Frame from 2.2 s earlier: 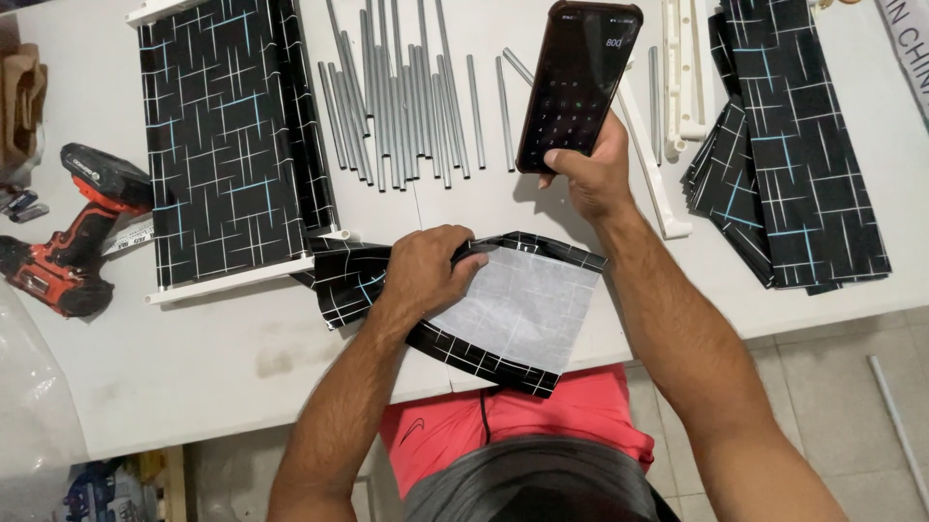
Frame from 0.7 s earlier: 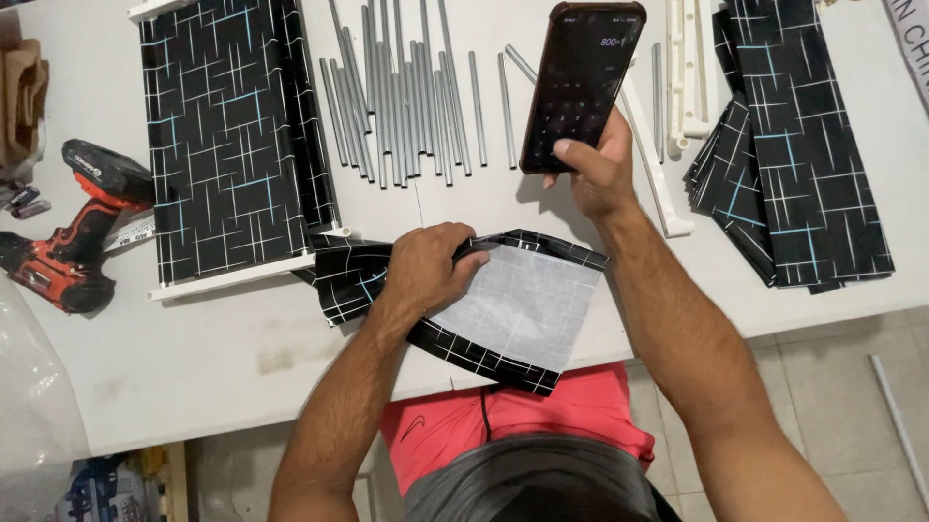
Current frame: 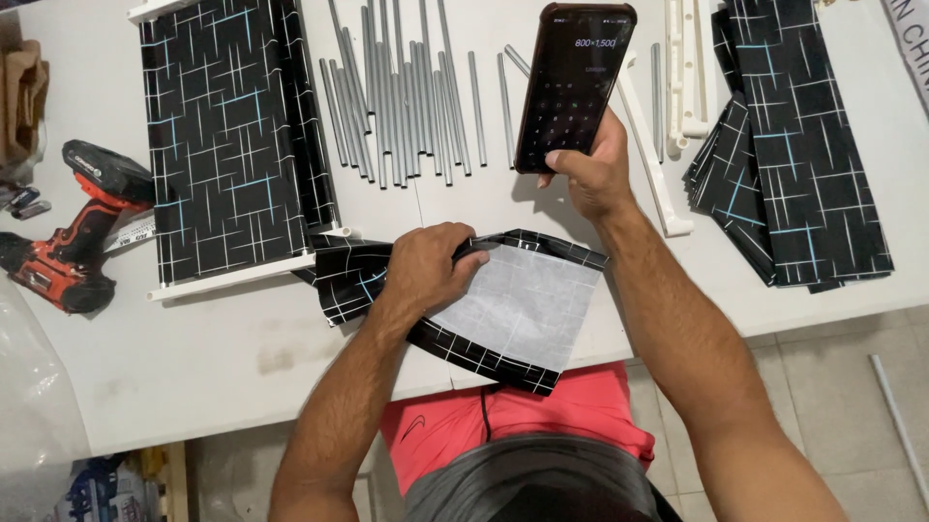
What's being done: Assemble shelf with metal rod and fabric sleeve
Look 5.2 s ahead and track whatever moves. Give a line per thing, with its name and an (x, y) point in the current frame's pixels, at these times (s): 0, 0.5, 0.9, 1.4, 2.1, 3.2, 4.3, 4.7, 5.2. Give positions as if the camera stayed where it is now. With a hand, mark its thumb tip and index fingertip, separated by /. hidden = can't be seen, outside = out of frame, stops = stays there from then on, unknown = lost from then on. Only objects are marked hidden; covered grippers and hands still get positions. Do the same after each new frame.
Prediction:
black smartphone: (575, 87) (575, 86) (573, 93) (583, 88) (588, 103) (581, 102) (577, 95) (570, 91) (568, 89)
right hand: (548, 156)/(554, 113) (547, 157)/(554, 109) (554, 151)/(550, 115) (595, 115)/(561, 110) (613, 97)/(560, 114) (603, 97)/(551, 111) (553, 123)/(553, 124) (538, 153)/(550, 126) (570, 137)/(548, 119)

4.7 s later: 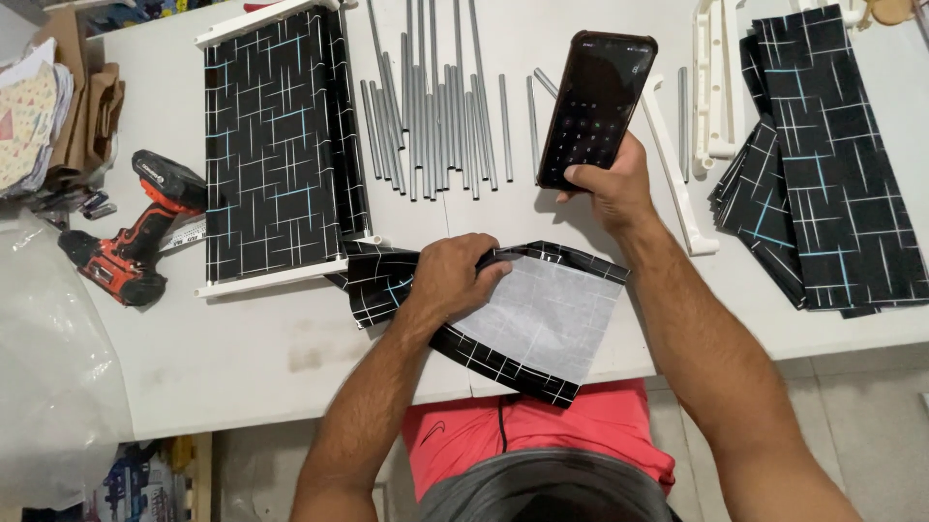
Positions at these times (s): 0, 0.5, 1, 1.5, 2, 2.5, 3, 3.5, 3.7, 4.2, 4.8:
right hand: (563, 169)/(575, 142) (594, 154)/(573, 136) (594, 156)/(569, 137) (597, 139)/(574, 140) (591, 145)/(574, 141) (572, 157)/(574, 142) (571, 177)/(566, 136) (576, 174)/(567, 137) (581, 170)/(568, 141) (592, 154)/(568, 141) (573, 152)/(580, 139)

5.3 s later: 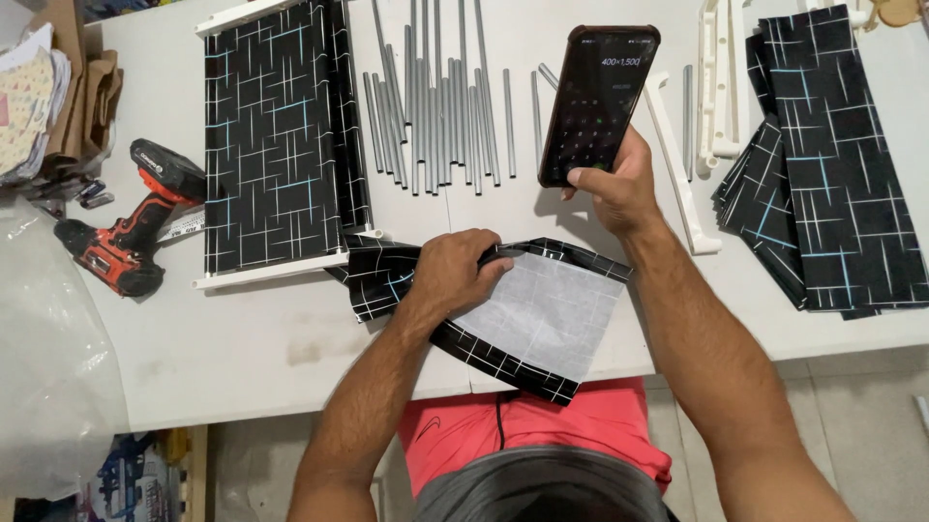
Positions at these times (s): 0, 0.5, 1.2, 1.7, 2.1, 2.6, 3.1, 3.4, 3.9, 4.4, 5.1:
black smartphone: (598, 106) (599, 99) outside outside outside hidden hidden hidden hidden hidden hidden
black patterned fabric sleeve with white underside: (496, 312) (494, 309) (479, 300) (489, 298) (481, 291) (497, 355) (478, 339) (472, 332) (481, 325) (479, 331) (472, 335)
left hand: (510, 262)/(498, 248) (512, 263)/(501, 249) (502, 261)/(490, 246) (508, 261)/(491, 252) (487, 248)/(479, 216) (524, 302)/(531, 285) outside outside/(573, 514) outside/(496, 508) outside/(533, 496) (543, 446)/(545, 437)
right hand: (565, 175)/(580, 138) (570, 180)/(586, 127) outside outside outside (598, 333)/(646, 259) (585, 333)/(606, 280) (586, 329)/(608, 277) (589, 312)/(611, 261) (589, 317)/(609, 265) (590, 323)/(607, 274)

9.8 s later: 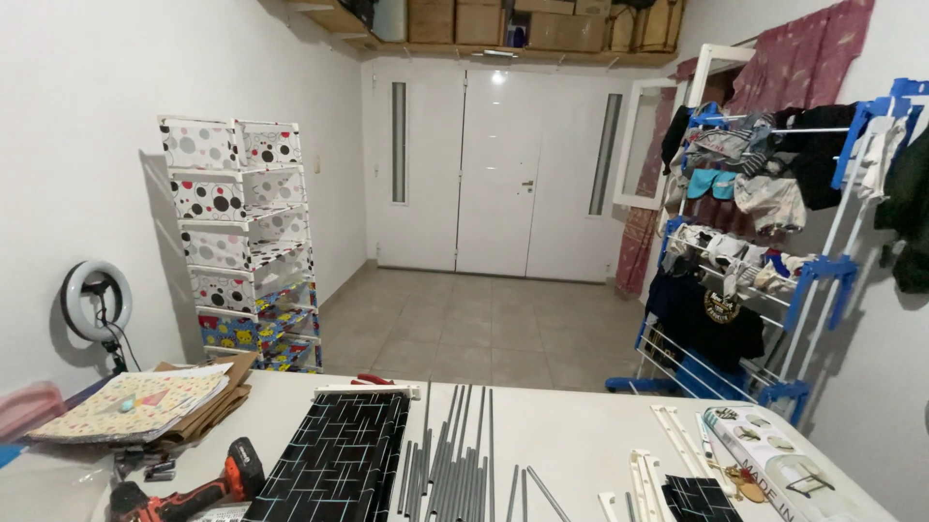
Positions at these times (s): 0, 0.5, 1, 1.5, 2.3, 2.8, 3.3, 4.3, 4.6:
long metal rod: (492, 457) (492, 457) (492, 457) (481, 450) (564, 494) outside outside outside outside

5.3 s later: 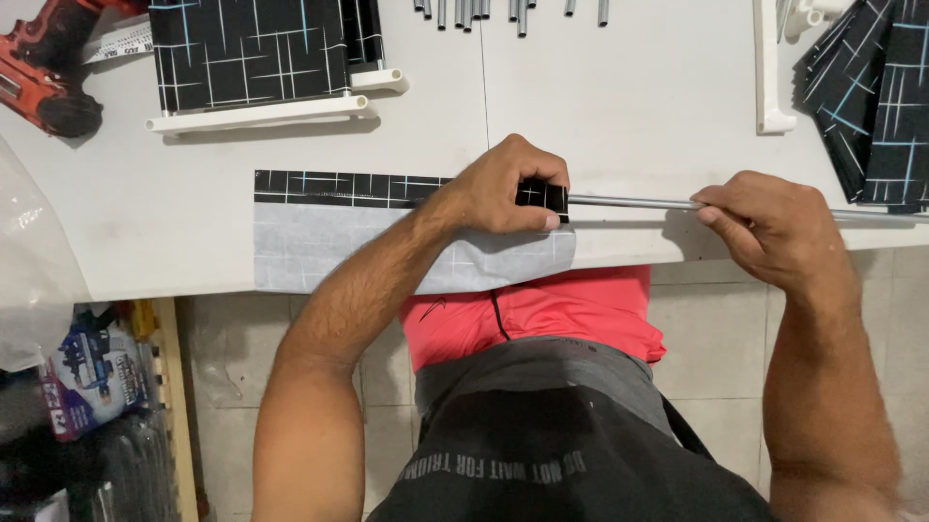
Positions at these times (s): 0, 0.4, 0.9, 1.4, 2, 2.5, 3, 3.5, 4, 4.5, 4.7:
black patterned fabric sleeve with white underside: (414, 233) (412, 232) (411, 232) (411, 232) (411, 231) (410, 231) (411, 230) (412, 235) (405, 237) (442, 243) (430, 220)
long metal rod: (743, 209) (745, 198) (741, 195) (739, 192) (740, 188) (739, 190) (752, 192) (754, 208) (770, 192) (807, 209) (772, 196)
left hand: (554, 223)/(552, 210) (529, 211)/(549, 213) (531, 211)/(547, 215) (529, 214)/(544, 218) (528, 214)/(540, 217) (533, 214)/(545, 219) (563, 204)/(567, 203) (571, 191)/(565, 193) (578, 187)/(542, 186) (636, 203)/(606, 198) (602, 180)/(570, 166)
right hand: (704, 208)/(698, 203) (701, 203)/(698, 193) (696, 206)/(691, 190) (695, 202)/(693, 188) (697, 199)/(694, 185) (697, 198)/(693, 184) (718, 193)/(725, 185) (723, 206)/(727, 198) (721, 184)/(733, 185) (649, 195)/(652, 183) (663, 195)/(672, 155)

